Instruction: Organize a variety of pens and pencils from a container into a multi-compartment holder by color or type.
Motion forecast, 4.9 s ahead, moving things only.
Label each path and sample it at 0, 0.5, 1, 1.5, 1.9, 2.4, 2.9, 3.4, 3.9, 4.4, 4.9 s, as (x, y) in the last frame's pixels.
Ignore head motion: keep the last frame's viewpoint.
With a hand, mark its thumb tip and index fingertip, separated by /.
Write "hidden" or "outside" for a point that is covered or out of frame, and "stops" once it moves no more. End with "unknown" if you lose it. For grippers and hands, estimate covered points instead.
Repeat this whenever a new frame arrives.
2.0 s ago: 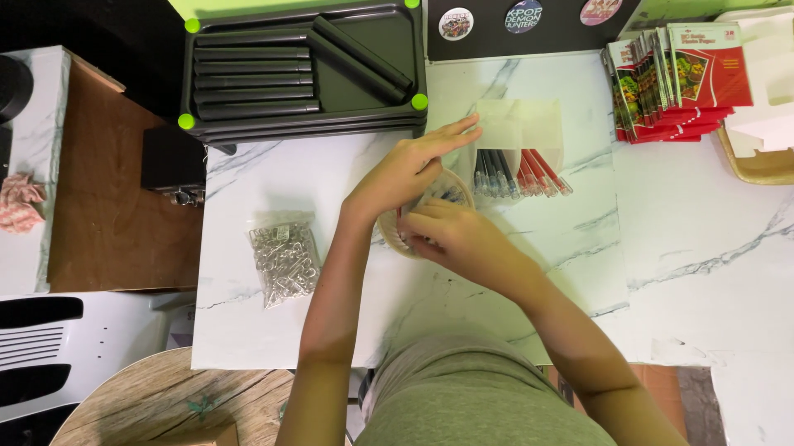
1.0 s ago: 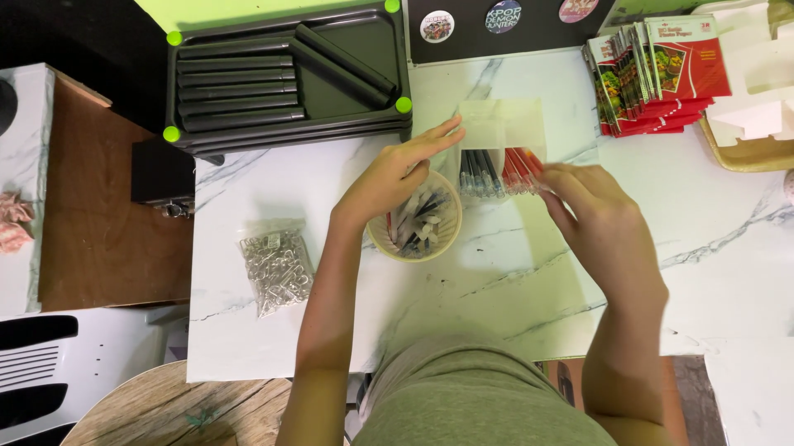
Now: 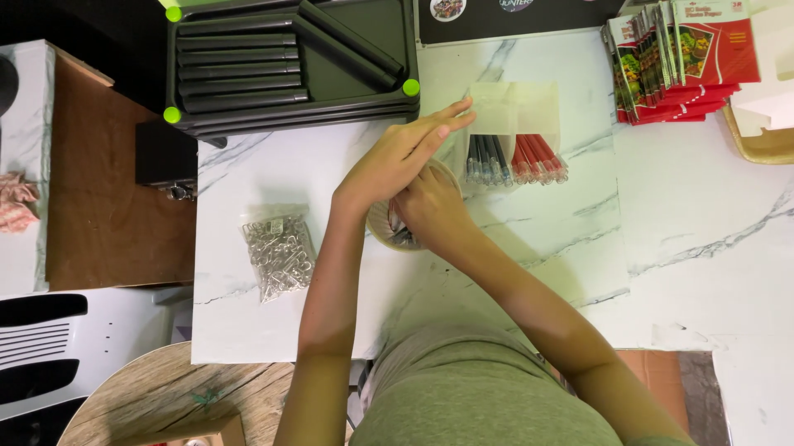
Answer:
translucent multi-compartment pen holder: (512, 124) (512, 124) (512, 124) (512, 124) (512, 124) (512, 124) (512, 124) (512, 124) (512, 124) (507, 129) (525, 113)
single red pen refill: (437, 208) (494, 198) (575, 183) (538, 155) hidden hidden hidden hidden hidden hidden hidden
pair of black pen refills: hidden hidden hidden hidden hidden hidden hidden hidden hidden (513, 241) (546, 184)
left hand: (446, 130)/(473, 114) (443, 134)/(470, 116) (451, 155)/(474, 119) (453, 158)/(476, 117) (440, 157)/(473, 119) (432, 158)/(469, 122) (437, 150)/(466, 122) (431, 139)/(464, 124) (441, 151)/(464, 125) (461, 159)/(489, 127) (473, 141)/(495, 108)
right hand: (395, 198)/(394, 183) (395, 223)/(390, 212) (605, 234)/(618, 232) (537, 178)/(542, 171) (482, 248)/(480, 236) (475, 237)/(464, 231) (429, 222)/(412, 187) (414, 242)/(411, 218) (420, 235)/(414, 220) (543, 259)/(553, 254) (594, 199)/(606, 193)

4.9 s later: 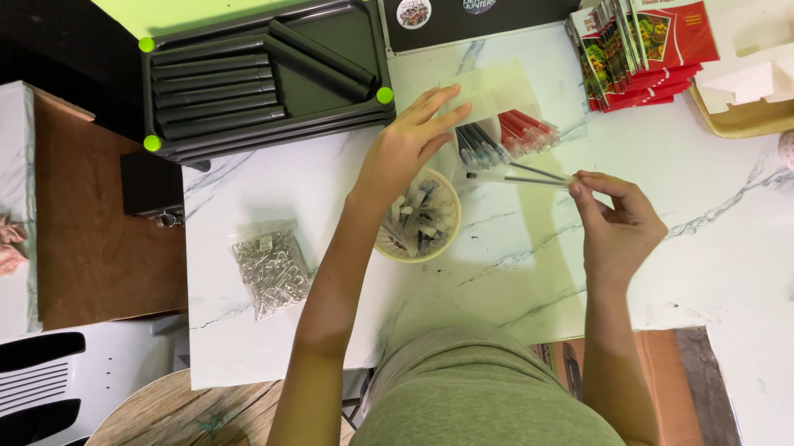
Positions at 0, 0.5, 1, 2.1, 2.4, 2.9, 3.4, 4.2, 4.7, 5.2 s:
pair of black pen refills: (526, 175) (495, 181) hidden hidden hidden hidden hidden hidden hidden hidden
pair of black pen refills: hidden hidden hidden hidden hidden (463, 218) (511, 196) (507, 182) hidden hidden
left hand: (451, 140)/(468, 106) (453, 138)/(473, 107) (455, 142)/(475, 107) (455, 139)/(479, 107) (453, 136)/(477, 105) (450, 131)/(477, 106) (447, 129)/(476, 104) (449, 134)/(476, 108) (445, 134)/(472, 108) (438, 119)/(466, 110)
right hand: (574, 186)/(585, 179) (494, 195)/(507, 194) (469, 199)/(460, 182) (396, 238)/(377, 212) (393, 240)/(383, 225) (506, 249)/(507, 233) (547, 229)/(536, 211) (525, 210)/(517, 198) (504, 199)/(493, 187) (419, 208)/(399, 181)

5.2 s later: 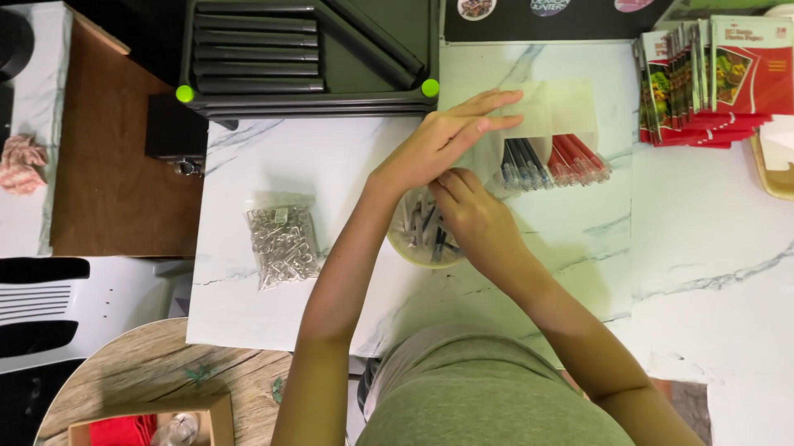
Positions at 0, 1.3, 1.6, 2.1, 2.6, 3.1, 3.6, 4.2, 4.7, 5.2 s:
pair of black pen refills: hidden (503, 242) (553, 239) (547, 234) (551, 233) (553, 213) hidden hidden hidden hidden
left hand: (487, 123)/(516, 118) (482, 122)/(515, 125) (483, 123)/(516, 128) (483, 125)/(518, 128) (486, 127)/(519, 128) (486, 124)/(520, 125) (487, 127)/(519, 125) (484, 133)/(514, 129) (490, 167)/(520, 129) (492, 175)/(518, 124)
right hand: (448, 211)/(431, 181) (541, 269)/(548, 251) (600, 297)/(625, 297) (602, 275)/(610, 284) (607, 269)/(608, 279) (581, 253)/(579, 245) (515, 213)/(507, 193) (433, 229)/(427, 215) (455, 239)/(443, 235) (584, 286)/(569, 262)

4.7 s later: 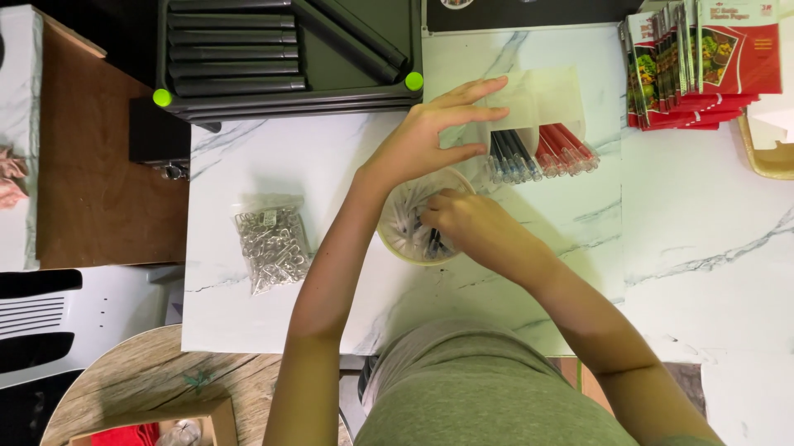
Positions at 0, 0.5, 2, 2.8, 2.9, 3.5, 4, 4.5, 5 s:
pair of black pen refills: hidden (517, 217) (514, 169) hidden hidden hidden hidden hidden hidden
left hand: (478, 154)/(507, 113) (481, 161)/(505, 107) (485, 187)/(509, 96) (479, 170)/(520, 97) (464, 158)/(519, 94) (477, 151)/(518, 102) (478, 174)/(519, 101) (485, 182)/(515, 106) (455, 149)/(515, 107)
right hand: (446, 228)/(434, 224) (574, 270)/(558, 246) (512, 182)/(518, 171) (504, 168)/(507, 165) (498, 174)/(504, 165) (481, 177)/(474, 160) (508, 194)/(518, 177) (512, 186)/(517, 180) (457, 228)/(449, 220)

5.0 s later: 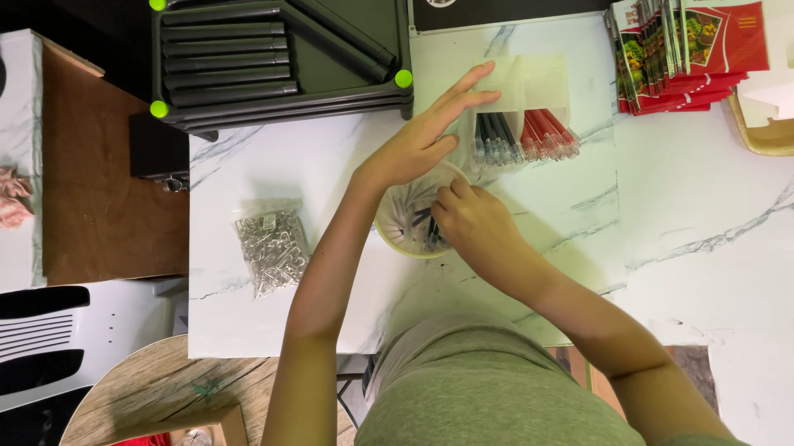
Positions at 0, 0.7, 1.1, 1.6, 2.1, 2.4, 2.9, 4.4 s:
bunch of dark blue pen refills: hidden hidden hidden (504, 204) (513, 137) (501, 140) (492, 143) hidden
right hand: (452, 222)/(444, 215) (451, 220)/(443, 220) (439, 239)/(423, 232) (597, 261)/(561, 224) (542, 170)/(536, 151) (517, 170)/(517, 145) (503, 163)/(506, 154) (445, 253)/(447, 249)

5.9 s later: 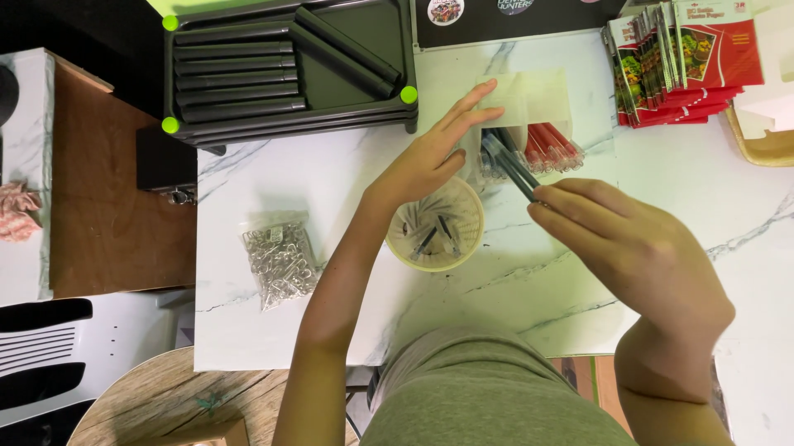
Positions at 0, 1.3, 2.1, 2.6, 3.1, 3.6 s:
pair of dark blue pen refills: (435, 234) hidden hidden hidden (557, 152) (516, 154)
right hand: (567, 224)/(541, 200) (442, 258)/(425, 249) (461, 242)/(454, 253) (451, 244)/(447, 249) (608, 219)/(597, 188) (544, 195)/(530, 177)

